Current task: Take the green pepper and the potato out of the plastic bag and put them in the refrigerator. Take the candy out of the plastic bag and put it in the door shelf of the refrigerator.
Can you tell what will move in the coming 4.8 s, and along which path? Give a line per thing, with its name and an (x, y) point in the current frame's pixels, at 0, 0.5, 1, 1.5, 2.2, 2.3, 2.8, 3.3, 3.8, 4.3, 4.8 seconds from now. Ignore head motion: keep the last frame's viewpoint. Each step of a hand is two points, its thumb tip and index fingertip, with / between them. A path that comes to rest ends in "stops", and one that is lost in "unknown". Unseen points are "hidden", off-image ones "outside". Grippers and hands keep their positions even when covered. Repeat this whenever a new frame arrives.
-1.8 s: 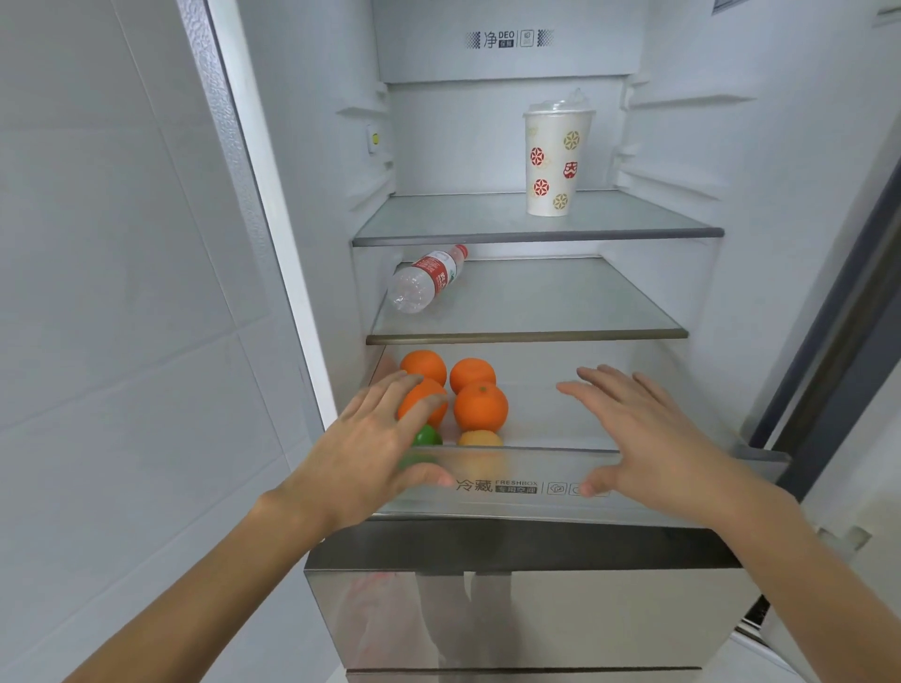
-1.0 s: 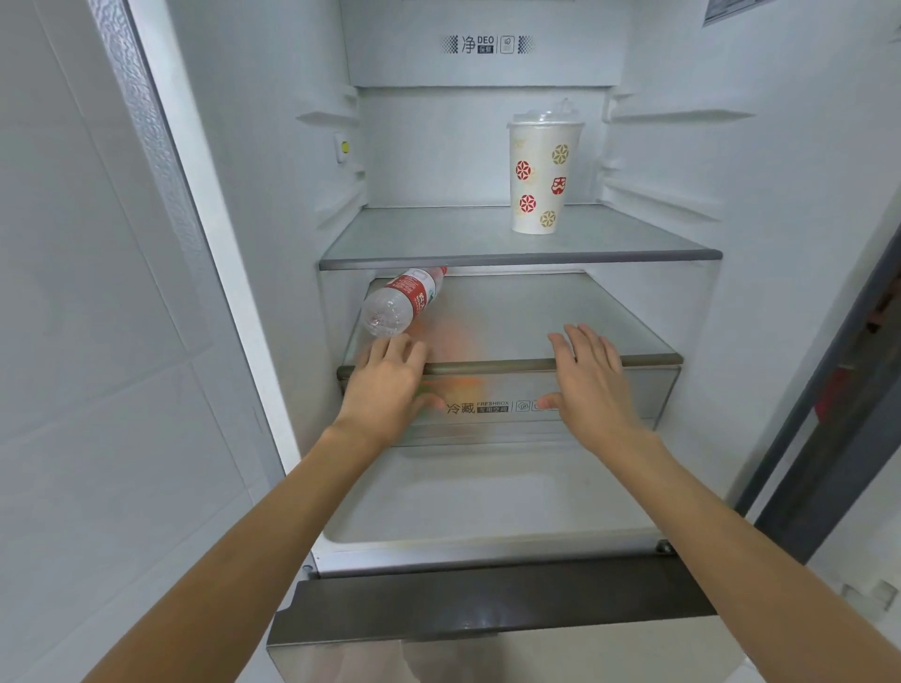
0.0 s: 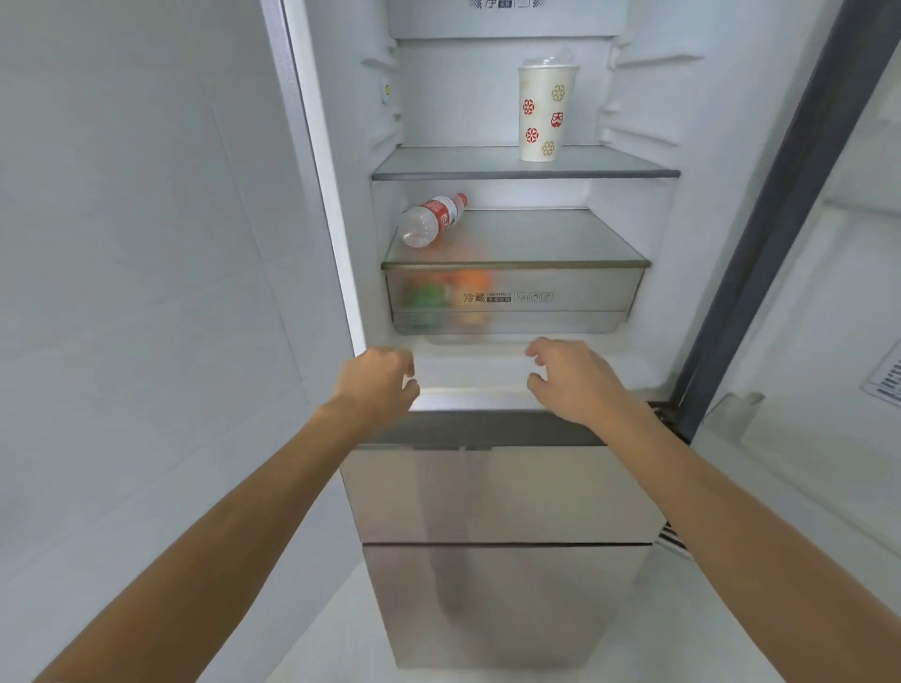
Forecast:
left hand: (409, 375)/(407, 372) (316, 670)/(307, 674) outside outside outside outside outside outside outside outside outside
right hand: (539, 370)/(532, 348) (452, 621)/(448, 602) outside outside outside outside outside outside outside outside outside

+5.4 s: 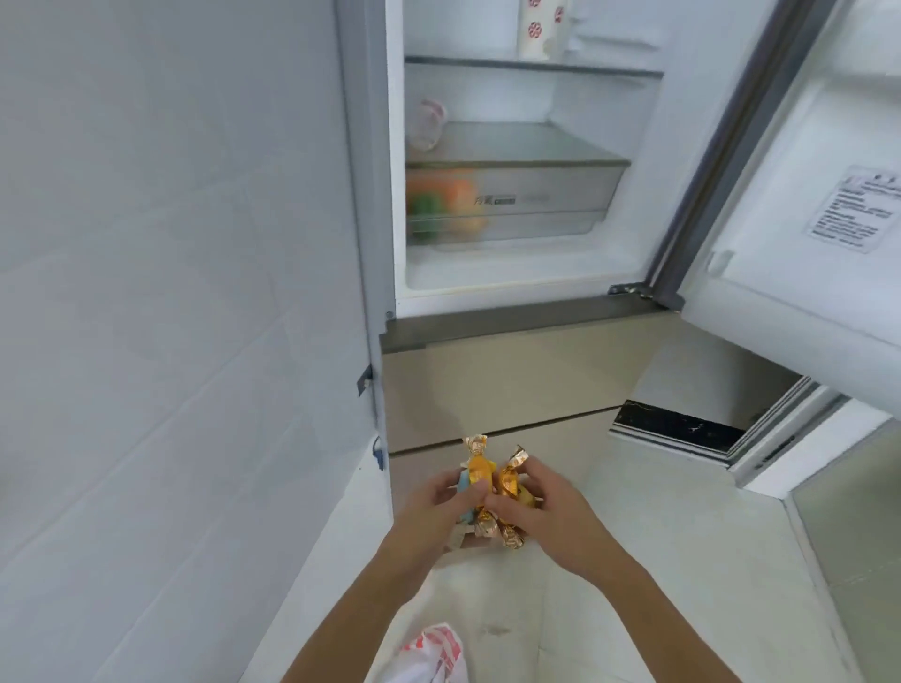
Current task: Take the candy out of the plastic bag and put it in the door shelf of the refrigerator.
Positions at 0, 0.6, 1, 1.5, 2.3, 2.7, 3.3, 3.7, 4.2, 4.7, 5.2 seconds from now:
bunch of gold-wrapped candies: (496, 490) (851, 306) outside (808, 243) (793, 323) stops
light blue wrapped candy: (465, 496) (767, 335) (874, 209) (767, 220) (758, 281) (828, 305) (822, 328) hidden hidden hidden hidden
left hand: (486, 484)/(492, 481) (792, 307)/(803, 310) outside/(899, 200) (799, 230)/(774, 218) (768, 300)/(778, 286) (833, 316)/(834, 295) (822, 304)/(815, 304) (817, 292)/(811, 290) (573, 502)/(545, 490) outside outside
right hand: (488, 500)/(492, 488) (830, 319)/(827, 295) outside (800, 284)/(800, 279) (828, 304)/(802, 276) (835, 320)/(844, 325) (868, 319)/(856, 314) (865, 314)/(835, 302) (640, 466)/(623, 460) (397, 622)/(392, 613) (426, 675)/(430, 680)

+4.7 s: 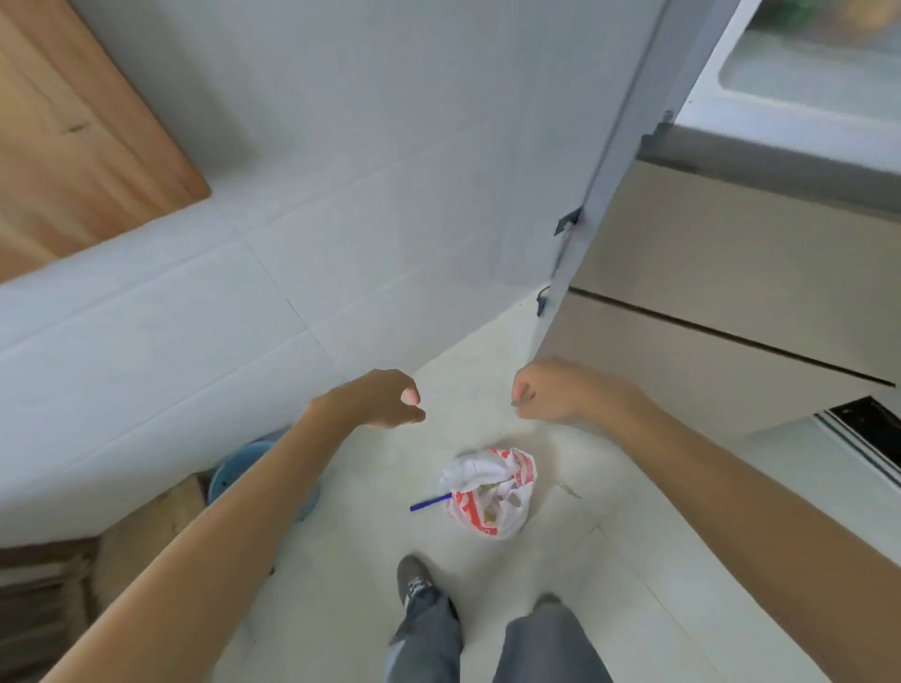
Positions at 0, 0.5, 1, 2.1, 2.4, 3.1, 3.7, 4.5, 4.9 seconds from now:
white and red plastic bag: (491, 490) (491, 490) (489, 482) (471, 473) (474, 454) stops
yellow wrapped candy: hidden (484, 482) hidden (473, 500) (471, 460) (539, 412) outside outside hidden
single gold-wrapped candy: hidden hidden hidden hidden (451, 478) (534, 418) outside outside outside
left hand: (425, 413)/(418, 406) (455, 476)/(463, 475) (479, 521)/(490, 512) (441, 504)/(443, 500) (455, 481)/(453, 481) (527, 409)/(535, 413) outside outside outside
right hand: (522, 409)/(519, 403) (506, 473)/(507, 479) (493, 513)/(489, 512) (472, 500)/(480, 498) (476, 466)/(476, 465) (539, 424)/(549, 420) outside outside outside

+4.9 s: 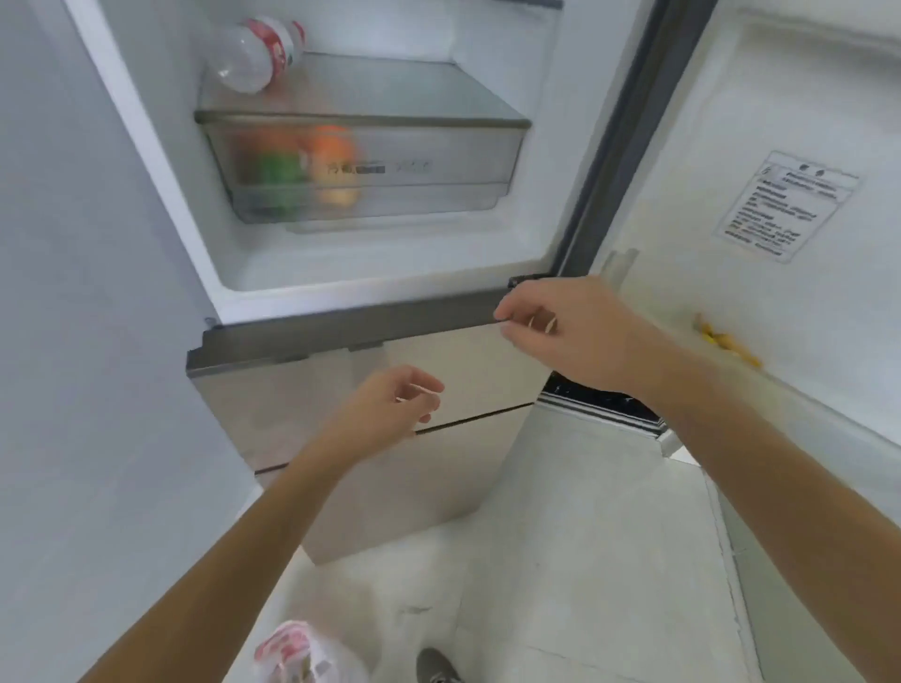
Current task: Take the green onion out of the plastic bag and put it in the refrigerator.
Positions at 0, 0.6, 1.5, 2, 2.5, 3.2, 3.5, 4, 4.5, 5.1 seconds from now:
white and red plastic bag: (307, 656) (307, 656) outside outside stops
long green vegetable: (288, 680) (288, 680) (288, 680) outside outside outside outside outside outside (251, 682)
left hand: (435, 398)/(442, 393) outside outside outside outside outside outside outside outside outside
right hand: (508, 325)/(498, 320) (312, 637)/(317, 639) (317, 681)/(316, 682) outside outside outside outside outside outside outside

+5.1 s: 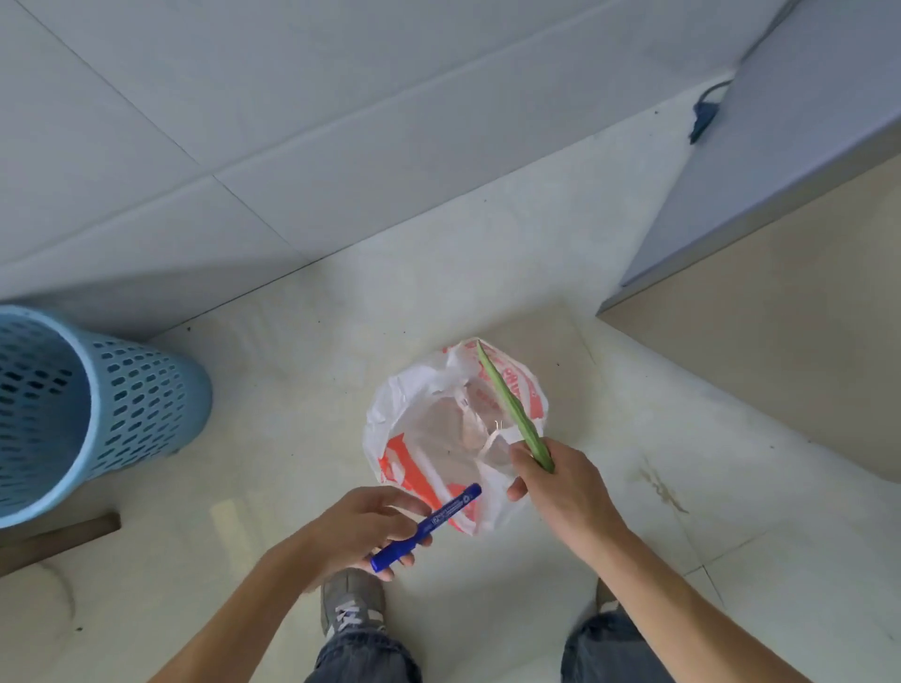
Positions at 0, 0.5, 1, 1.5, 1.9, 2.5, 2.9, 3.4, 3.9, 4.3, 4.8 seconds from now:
long green vegetable: (515, 408) (578, 448) hidden hidden hidden hidden hidden hidden hidden hidden hidden
blue pen: (425, 527) (482, 428) (482, 428) (482, 428) hidden hidden hidden hidden hidden hidden hidden
left hand: (411, 533)/(426, 520) (469, 453)/(486, 448) unknown
right hand: (520, 445)/(511, 467) (585, 471)/(585, 506) unknown

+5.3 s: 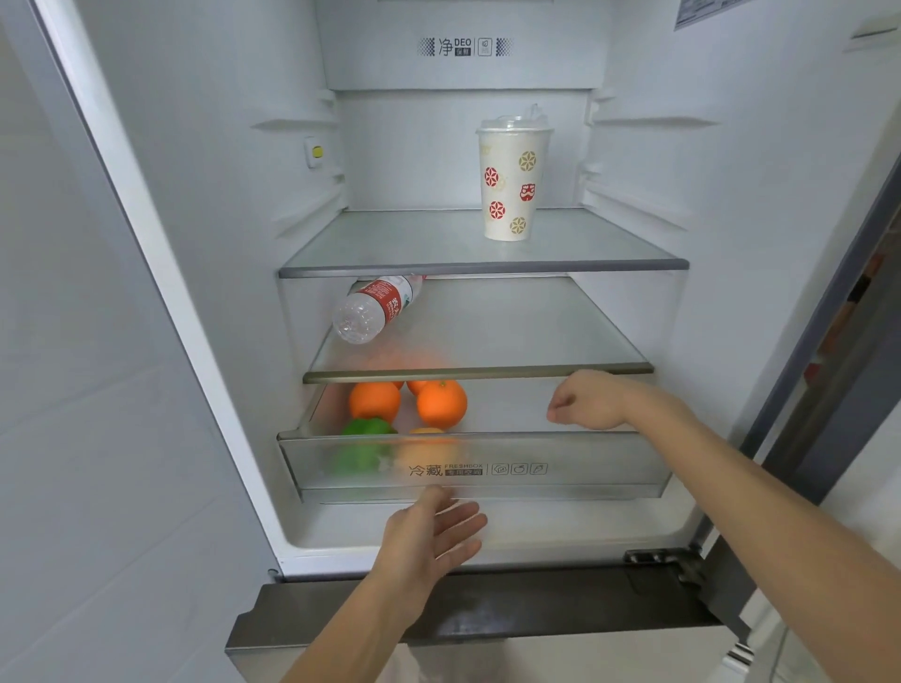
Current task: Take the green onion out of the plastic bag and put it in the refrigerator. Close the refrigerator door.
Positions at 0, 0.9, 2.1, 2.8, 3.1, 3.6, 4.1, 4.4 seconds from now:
clear crisper drawer: (479, 462) (477, 410) (444, 363) stops
refrigerator door: (866, 493) (866, 493) (866, 493) hidden hidden hidden hidden (660, 218)
left hand: (453, 492)/(466, 504) (442, 397)/(455, 427) outside unknown
right hand: (547, 411)/(555, 416) (529, 401)/(527, 340) outside unknown

